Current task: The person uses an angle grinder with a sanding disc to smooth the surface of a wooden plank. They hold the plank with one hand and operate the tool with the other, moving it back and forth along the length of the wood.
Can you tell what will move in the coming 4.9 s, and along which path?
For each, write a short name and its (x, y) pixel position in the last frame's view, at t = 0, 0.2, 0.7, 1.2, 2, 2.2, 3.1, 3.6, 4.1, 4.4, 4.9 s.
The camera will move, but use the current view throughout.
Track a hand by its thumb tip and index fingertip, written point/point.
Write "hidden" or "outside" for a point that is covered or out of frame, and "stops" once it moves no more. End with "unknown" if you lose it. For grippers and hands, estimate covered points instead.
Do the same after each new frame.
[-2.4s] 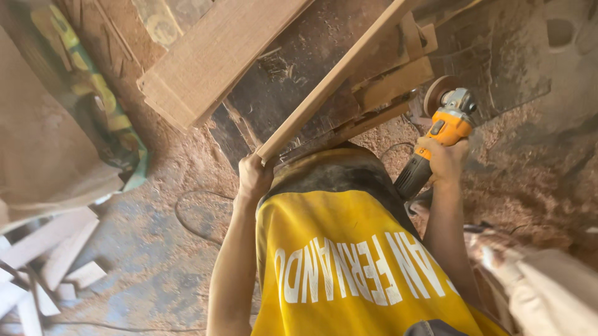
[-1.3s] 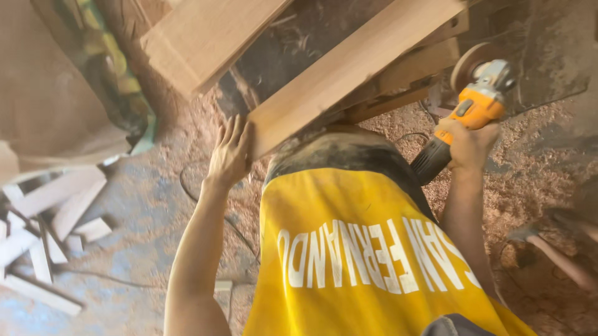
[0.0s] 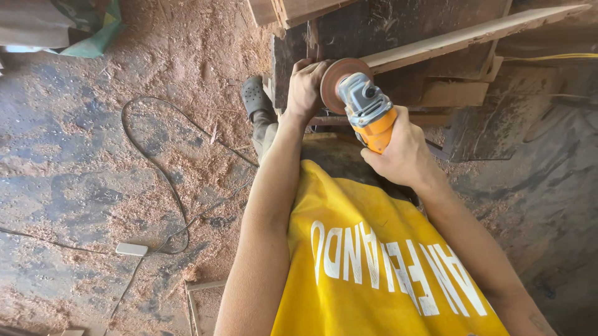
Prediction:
orange angle grinder: (371, 119) (385, 118) (431, 114) (369, 115) (407, 117) (453, 111) (583, 73) (476, 91) (384, 110) (406, 110) (571, 76)
smooth wooden plank: (458, 39) (454, 41) (461, 41) (463, 39) (456, 42) (455, 44) (451, 50) (447, 47) (444, 42) (451, 42) (454, 51)
left hand: (333, 77)/(337, 62) (335, 86)/(336, 63) (324, 77)/(338, 63) (336, 88)/(335, 63) (327, 84)/(334, 64) (322, 82)/(335, 67) (332, 76)/(340, 66) (330, 79)/(342, 66) (335, 92)/(331, 63) (336, 87)/(337, 65) (336, 83)/(346, 72)
right hand: (366, 147)/(388, 109) (379, 144)/(404, 109) (409, 136)/(449, 106) (366, 140)/(389, 106) (401, 141)/(428, 113) (435, 134)/(467, 109) (557, 74)/(590, 54) (456, 115)/(491, 88) (381, 138)/(404, 103) (405, 137)/(428, 105) (550, 84)/(594, 70)

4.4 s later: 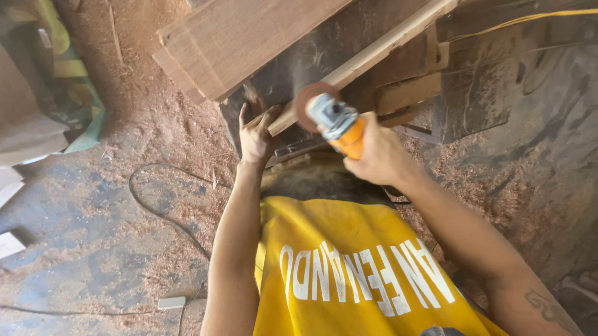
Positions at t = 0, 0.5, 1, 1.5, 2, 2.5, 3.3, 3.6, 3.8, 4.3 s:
orange angle grinder: (343, 132) (500, 49) (468, 79) (325, 158) (399, 129) (520, 50) (363, 127) (317, 139) (312, 140) (426, 87)
smooth wooden plank: (369, 59) (384, 61) (386, 60) (375, 64) (373, 74) (378, 78) (347, 58) (344, 54) (355, 49) (369, 54)
left hand: (286, 125)/(279, 107) (283, 121)/(288, 110) (287, 127)/(286, 112) (274, 124)/(281, 111) (266, 125)/(277, 111) (269, 125)/(281, 112) (277, 116)/(268, 104) (275, 109)/(275, 93) (283, 110)/(280, 96) (276, 110)/(282, 99)
right hand: (349, 155)/(361, 122) (482, 63)/(520, 36) (445, 99)/(473, 61) (332, 182)/(336, 143) (392, 153)/(411, 117) (495, 60)/(519, 34) (347, 149)/(372, 121) (312, 160)/(328, 126) (312, 157)/(325, 123) (408, 102)/(441, 72)

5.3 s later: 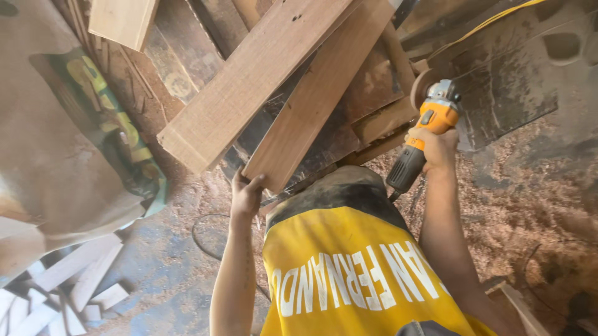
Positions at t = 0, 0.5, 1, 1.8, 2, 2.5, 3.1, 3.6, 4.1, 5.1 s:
orange angle grinder: (431, 126) (444, 148) (449, 140) (435, 135) (424, 141) (422, 129) (439, 125) (438, 139) (436, 145) (439, 140)
smooth wooden plank: (320, 91) (330, 93) (321, 116) outside (122, 10) (136, 27) (136, 27) (136, 27) hidden hidden
wooden plank with dark marks: (260, 75) (260, 75) (260, 75) (260, 75) (260, 75) (270, 71) (278, 100) (297, 132) (284, 121) (289, 130)
left hand: (262, 175)/(255, 161) (285, 172)/(291, 153) (276, 193)/(287, 172) (126, 97)/(129, 81) (89, 68)/(56, 71) (264, 114)/(229, 78) (258, 135)/(263, 113) (279, 159)/(271, 155) (254, 145)/(245, 135) (221, 174)/(214, 171)
right hand: (415, 128)/(428, 113) (429, 144)/(442, 134) (437, 137)/(461, 128) (422, 134)/(441, 121) (412, 139)/(429, 126) (405, 131)/(424, 112) (423, 123)/(438, 111) (425, 139)/(444, 123) (423, 141)/(442, 129) (429, 138)/(449, 121)

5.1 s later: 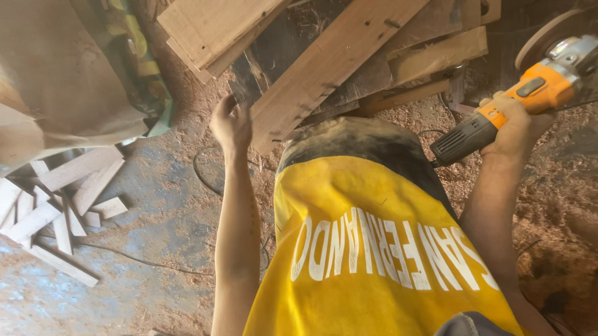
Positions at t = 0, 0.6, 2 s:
orange angle grinder: (512, 103) (505, 78) (375, 82)
wooden plank with dark marks: (332, 61) (339, 59) (352, 68)
left hand: (245, 100)/(237, 95) (257, 131)/(244, 131) (307, 109)/(287, 79)
right hand: (503, 97)/(533, 81) (487, 81)/(517, 56) (369, 107)/(390, 76)

